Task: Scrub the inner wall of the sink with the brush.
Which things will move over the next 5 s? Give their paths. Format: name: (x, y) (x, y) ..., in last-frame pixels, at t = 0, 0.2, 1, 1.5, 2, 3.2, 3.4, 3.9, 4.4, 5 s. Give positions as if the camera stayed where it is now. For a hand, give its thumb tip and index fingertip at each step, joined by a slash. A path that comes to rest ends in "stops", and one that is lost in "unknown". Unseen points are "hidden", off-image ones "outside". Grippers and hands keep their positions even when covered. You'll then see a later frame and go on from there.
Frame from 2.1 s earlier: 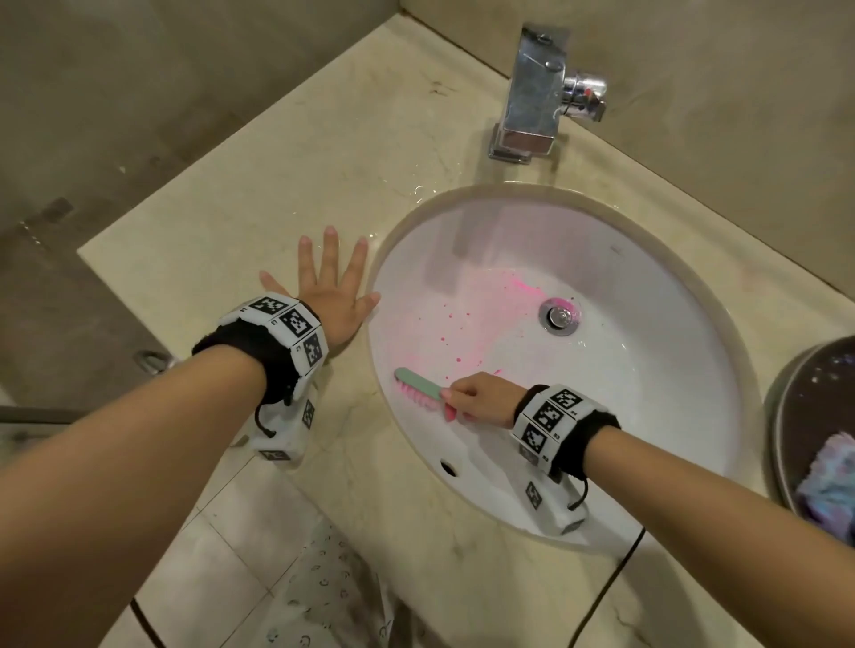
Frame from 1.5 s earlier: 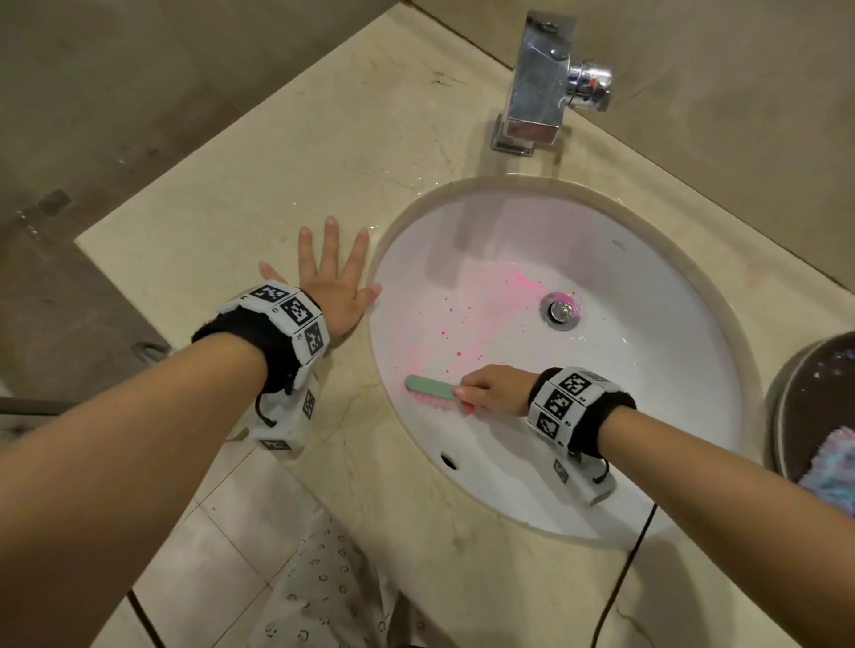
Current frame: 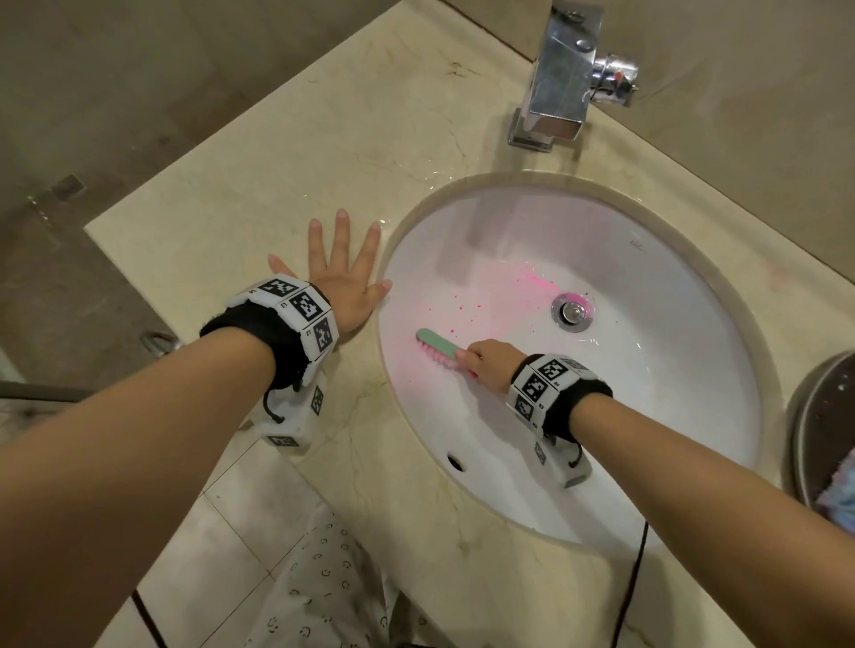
green scrub brush with pink bristles: (461, 355) (428, 350) (443, 322) (438, 312) (429, 302) (458, 303) (430, 306) (424, 288) (423, 288) (450, 281)
right hand: (453, 350)/(471, 372) (422, 346)/(438, 373) (444, 329)/(442, 348) (441, 319)/(434, 335) (431, 298)/(437, 335) (457, 319)/(459, 318) (426, 302)/(435, 335) (424, 287)/(423, 316) (416, 268)/(409, 308) (449, 265)/(441, 303)

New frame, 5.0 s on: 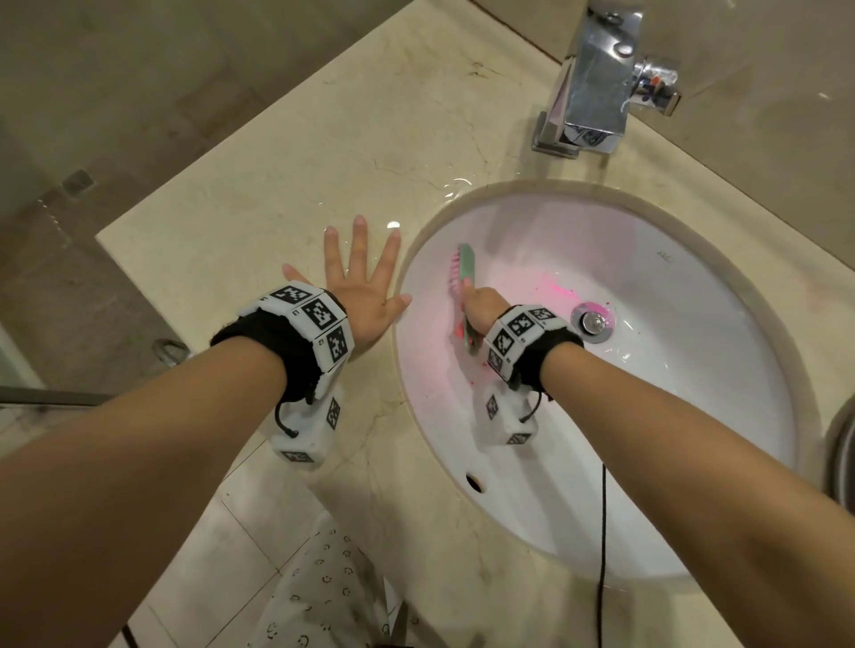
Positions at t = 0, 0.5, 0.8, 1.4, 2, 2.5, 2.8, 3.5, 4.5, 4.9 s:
green scrub brush with pink bristles: (468, 291) (512, 273) (526, 284) (504, 272) (462, 264) (450, 286) (441, 298) (438, 312) (441, 357) (448, 372)
left hand: (411, 290)/(398, 232) (411, 288)/(397, 232) (425, 259)/(416, 204) (463, 197)/(479, 155) stops
right hand: (467, 275)/(458, 314) (505, 257)/(500, 267) (527, 278)/(515, 272) (499, 267)/(521, 264) (458, 258)/(484, 241) (447, 281)/(467, 254) (438, 296)/(452, 263) (432, 313)/(441, 271) (433, 357)/(436, 318) (437, 371)/(440, 330)

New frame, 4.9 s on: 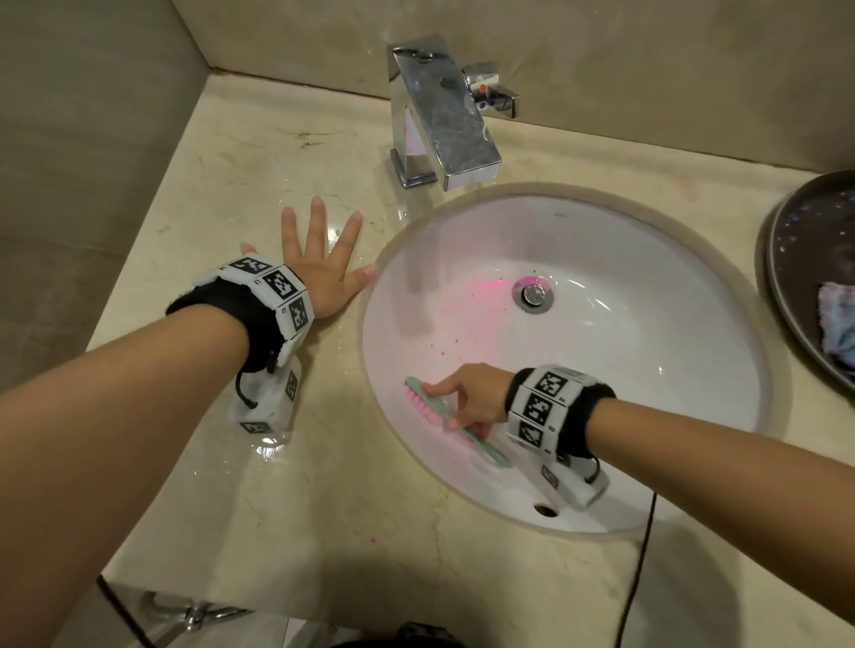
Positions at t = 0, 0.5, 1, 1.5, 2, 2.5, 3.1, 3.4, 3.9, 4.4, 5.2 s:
green scrub brush with pink bristles: (454, 421) (474, 436) (515, 457) (522, 474) (537, 464) (485, 431) (444, 305) (458, 351) (481, 326) (482, 319) (491, 302)
right hand: (446, 429)/(420, 387) (466, 445)/(433, 407) (506, 460)/(470, 424) (511, 479)/(469, 442) (526, 471)/(483, 436) (473, 441)/(442, 403) (441, 291)/(452, 282) (453, 357)/(438, 321) (488, 319)/(465, 293) (489, 314)/(470, 289) (496, 300)/(488, 278)

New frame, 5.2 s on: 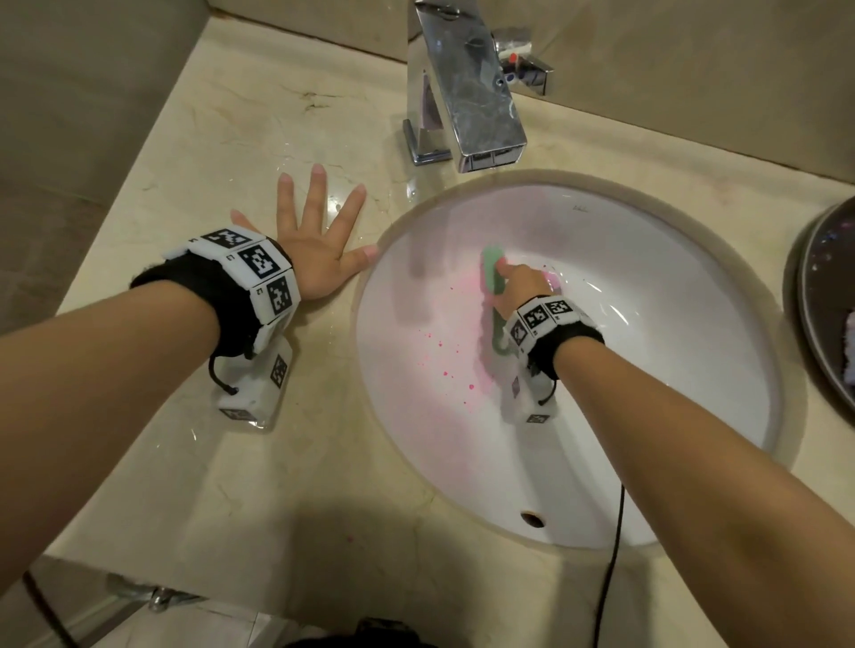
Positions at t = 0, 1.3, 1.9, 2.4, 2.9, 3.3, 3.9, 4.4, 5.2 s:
green scrub brush with pink bristles: (496, 295) (501, 291) (490, 321) (519, 329) (537, 326) (548, 335) (519, 342) (574, 286) (569, 282)
right hand: (501, 294)/(495, 269) (508, 289)/(506, 278) (496, 316)/(483, 280) (515, 324)/(509, 287) (529, 321)/(529, 287) (539, 331)/(537, 294) (512, 332)/(506, 302) (573, 288)/(575, 279) (565, 281)/(573, 285)

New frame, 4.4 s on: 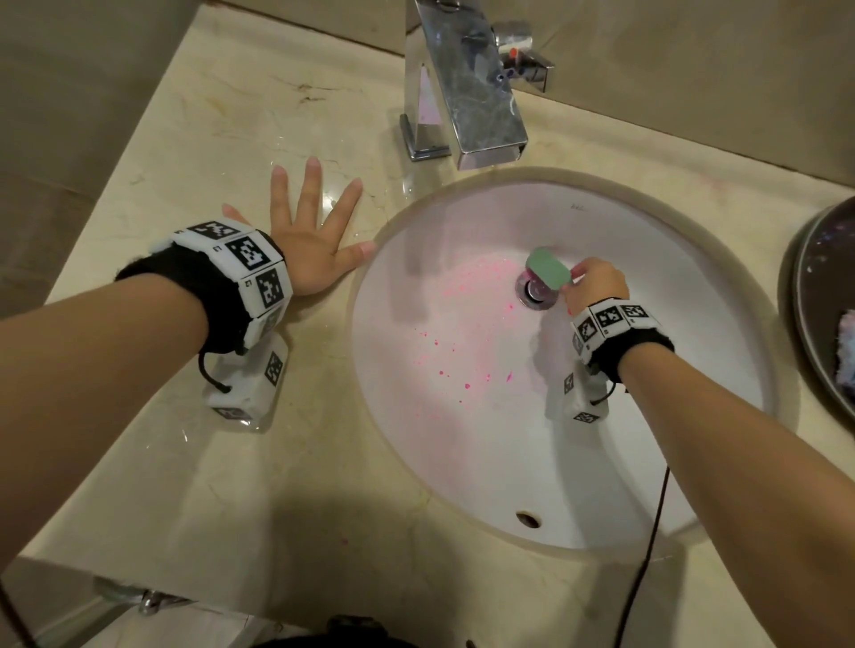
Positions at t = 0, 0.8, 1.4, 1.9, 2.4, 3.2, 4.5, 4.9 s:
green scrub brush with pink bristles: (570, 285) (565, 281) (551, 277) (589, 304) (585, 314) (590, 325) (602, 311) (583, 293)
right hand: (570, 287)/(572, 278) (562, 280)/(569, 284) (547, 277)/(558, 283) (576, 296)/(591, 311) (578, 310)/(589, 321) (583, 320)/(597, 339) (590, 303)/(601, 319) (575, 291)/(584, 295)

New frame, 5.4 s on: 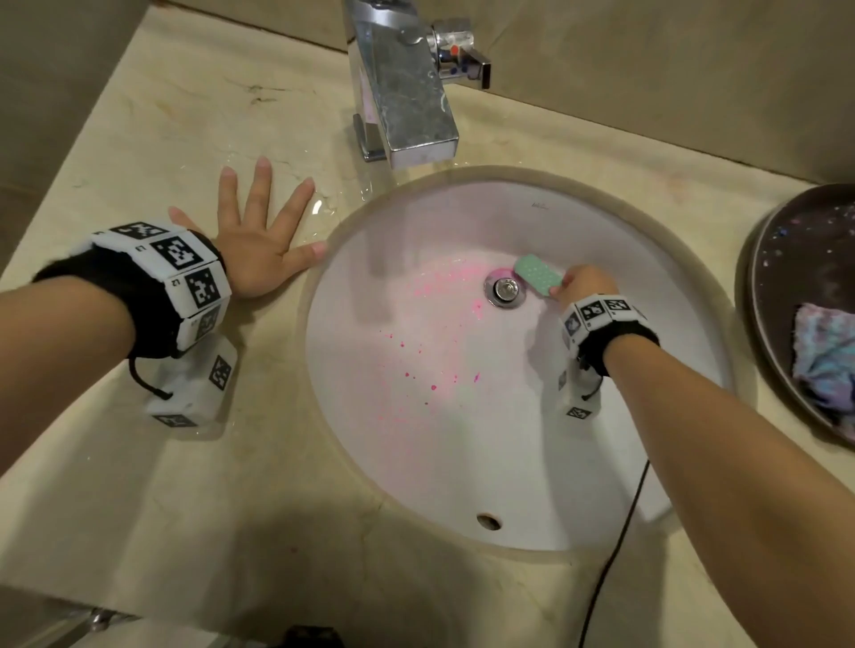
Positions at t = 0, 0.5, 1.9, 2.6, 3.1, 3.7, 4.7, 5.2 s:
green scrub brush with pink bristles: (560, 291) (565, 297) (558, 344) (583, 336) (567, 346) (568, 311) (522, 348) (495, 344)
right hand: (554, 291)/(563, 297) (567, 296)/(572, 303) (558, 334)/(563, 351) (572, 320)/(575, 355) (562, 335)/(565, 364) (553, 303)/(563, 333) (518, 341)/(525, 364) (490, 336)/(500, 360)

